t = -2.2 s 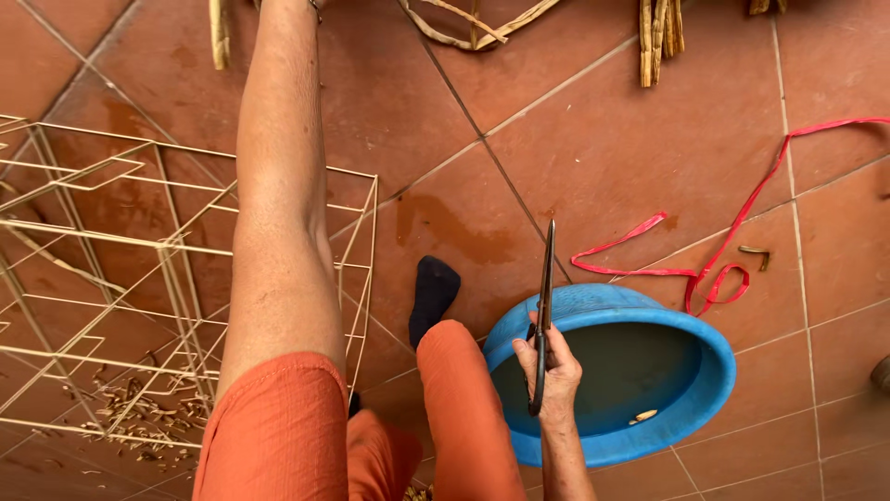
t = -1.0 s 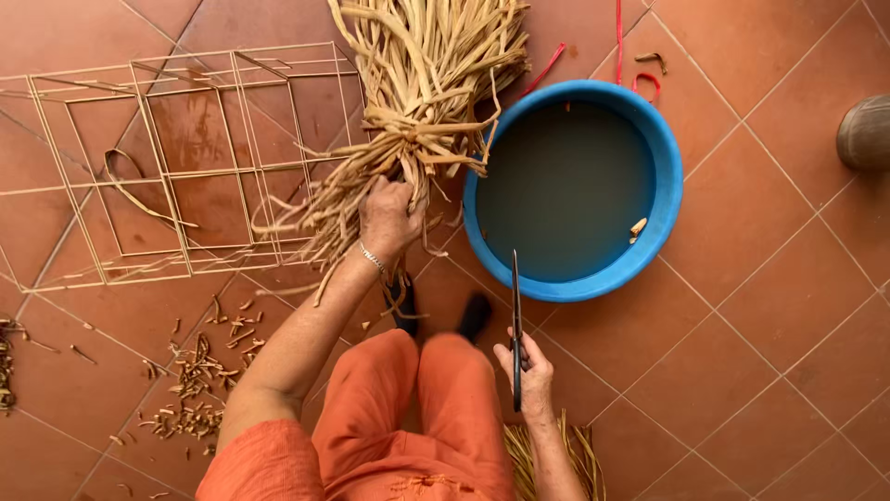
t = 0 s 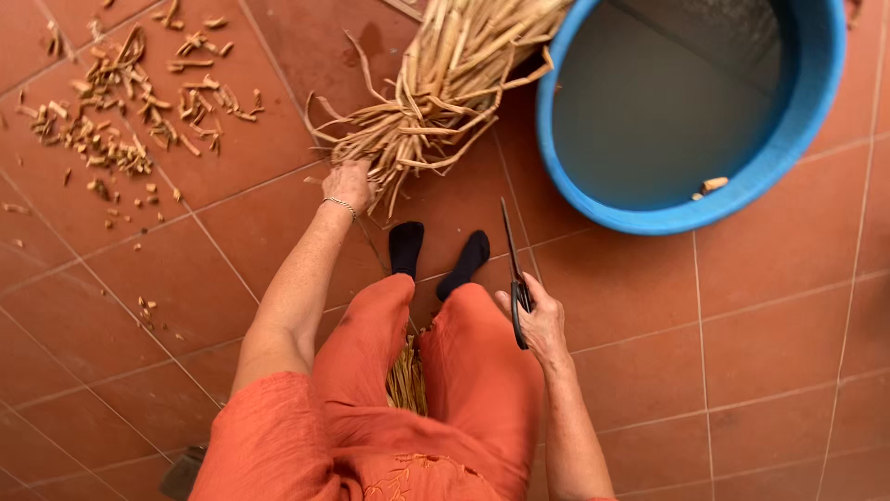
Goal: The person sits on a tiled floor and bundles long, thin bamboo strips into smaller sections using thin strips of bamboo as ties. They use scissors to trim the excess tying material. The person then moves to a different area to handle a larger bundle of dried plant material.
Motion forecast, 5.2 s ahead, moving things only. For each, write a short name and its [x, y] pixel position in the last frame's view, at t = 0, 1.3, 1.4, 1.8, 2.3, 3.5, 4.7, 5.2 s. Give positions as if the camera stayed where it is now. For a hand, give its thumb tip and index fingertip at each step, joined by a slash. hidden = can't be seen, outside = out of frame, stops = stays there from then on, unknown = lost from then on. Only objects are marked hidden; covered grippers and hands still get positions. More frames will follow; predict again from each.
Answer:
black-handled scissors: [517, 281] [481, 189] stops
large tied bundle of dried plant stalks: [442, 84] [434, 101] [428, 109] [430, 107] [438, 102] [432, 106] [391, 118] [403, 125]
left hand: [371, 185]/[364, 172] [377, 121]/[387, 109] [386, 133]/[392, 120] [390, 148]/[394, 126] [400, 139]/[387, 116] [390, 158]/[394, 144] [335, 139]/[332, 133] [352, 197]/[328, 168]
right hand: [499, 294]/[523, 273] [460, 192]/[462, 190] [441, 187]/[437, 184] [435, 125]/[433, 132] [437, 151]/[438, 143] [419, 148]/[412, 133] [446, 145]/[442, 118] [436, 124]/[449, 109]

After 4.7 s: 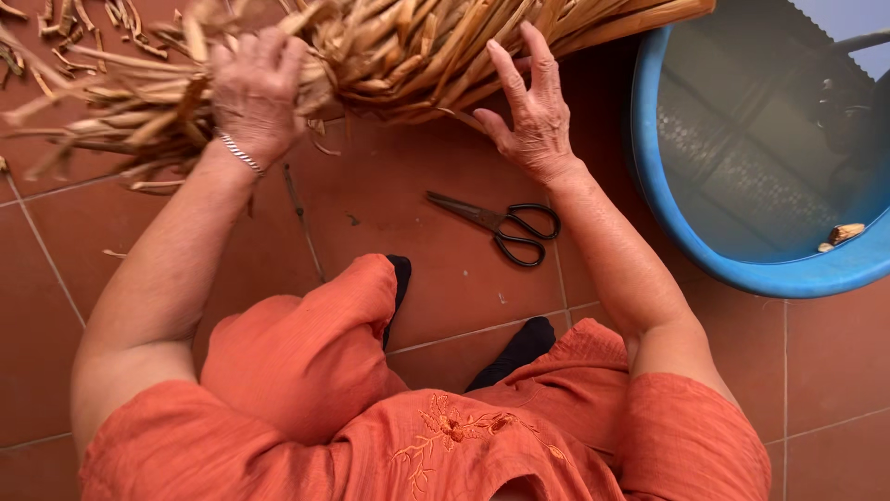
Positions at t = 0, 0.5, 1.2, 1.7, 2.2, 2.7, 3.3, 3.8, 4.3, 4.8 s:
large tied bundle of dried plant stalks: [396, 58] [410, 85] [444, 59] [415, 5] [430, 22] [444, 39] [448, 36] [448, 35] stops
left hand: [293, 79]/[289, 57] [307, 199]/[273, 141] [409, 52]/outside [347, 21]/outside unknown
right hand: [480, 116]/[492, 48] [468, 82]/[485, 74] [534, 93]/[551, 97] outside [531, 44]/[544, 71] [414, 116]/[371, 78] [405, 108]/[368, 89] [410, 105]/[372, 87] [405, 114]/[376, 94] [396, 104]/[371, 80]

